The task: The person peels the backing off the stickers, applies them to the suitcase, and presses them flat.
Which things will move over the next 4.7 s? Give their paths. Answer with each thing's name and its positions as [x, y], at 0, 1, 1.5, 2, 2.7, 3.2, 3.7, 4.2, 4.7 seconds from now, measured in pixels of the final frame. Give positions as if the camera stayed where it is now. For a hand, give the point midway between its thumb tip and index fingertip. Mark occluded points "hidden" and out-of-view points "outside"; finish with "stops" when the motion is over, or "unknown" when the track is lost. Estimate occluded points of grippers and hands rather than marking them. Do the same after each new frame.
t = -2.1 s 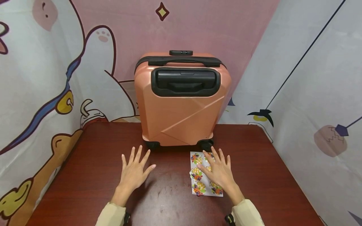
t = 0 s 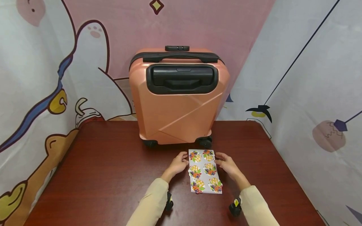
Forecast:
white sticker sheet: [204, 171] [201, 173] [200, 175] [199, 174] [197, 173] stops
right hand: [220, 157] [217, 156] [217, 154] [216, 154] [216, 153] [212, 151] [212, 153] [213, 154] [214, 155]

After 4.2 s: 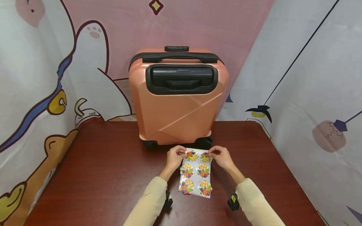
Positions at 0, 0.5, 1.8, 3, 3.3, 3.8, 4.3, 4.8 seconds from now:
colorful fruit sticker: [206, 157] [206, 155] [193, 151] [173, 128] [168, 121] [160, 112] [156, 106] [155, 104]
left hand: [191, 153] [189, 153] [192, 151] [170, 127] [165, 119] [156, 109] [151, 103] [151, 101]
right hand: [213, 154] [214, 155] [203, 151] [183, 128] [179, 122] [171, 112] [167, 107] [167, 104]

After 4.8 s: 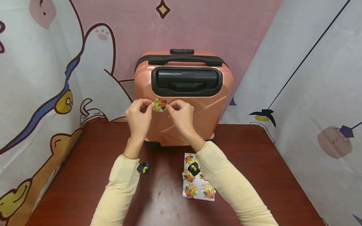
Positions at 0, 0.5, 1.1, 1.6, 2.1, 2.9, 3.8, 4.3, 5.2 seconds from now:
left hand: [156, 102] [155, 103] [155, 107] [155, 106] [155, 106] [155, 106] [154, 106] [155, 107] [158, 111]
right hand: [171, 106] [172, 107] [168, 110] [163, 104] [164, 105] [167, 103] [165, 112] [168, 110] [182, 111]

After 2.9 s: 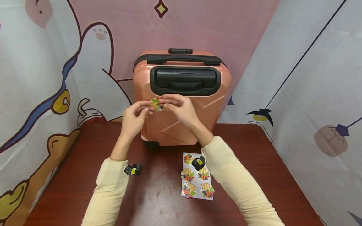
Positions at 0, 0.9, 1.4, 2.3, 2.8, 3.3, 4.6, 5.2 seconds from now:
left hand: [154, 105] [153, 105] [153, 106] [157, 111] [165, 119] [172, 135] [185, 158] [186, 159]
right hand: [166, 102] [164, 111] [167, 109] [180, 111] [186, 121] [195, 136] [213, 160] [213, 160]

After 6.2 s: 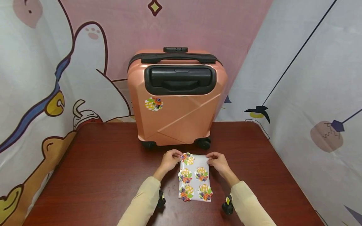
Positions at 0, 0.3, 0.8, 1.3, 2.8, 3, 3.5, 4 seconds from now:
right hand: [211, 160] [211, 157] [212, 157] [209, 153] [200, 156] stops

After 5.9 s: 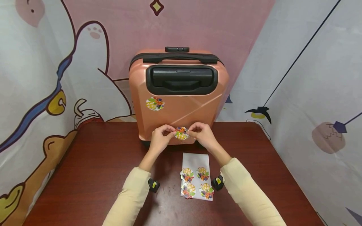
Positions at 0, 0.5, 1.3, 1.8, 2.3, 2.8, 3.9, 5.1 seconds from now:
colorful fruit sticker: [182, 133] [179, 123] [177, 110] [176, 106] stops
left hand: [179, 132] [176, 121] [173, 108] [173, 104] [172, 102] [172, 102] [173, 107] [171, 106]
right hand: [192, 133] [189, 123] [187, 110] [188, 105] [188, 104] [188, 103] [186, 105] [179, 102]

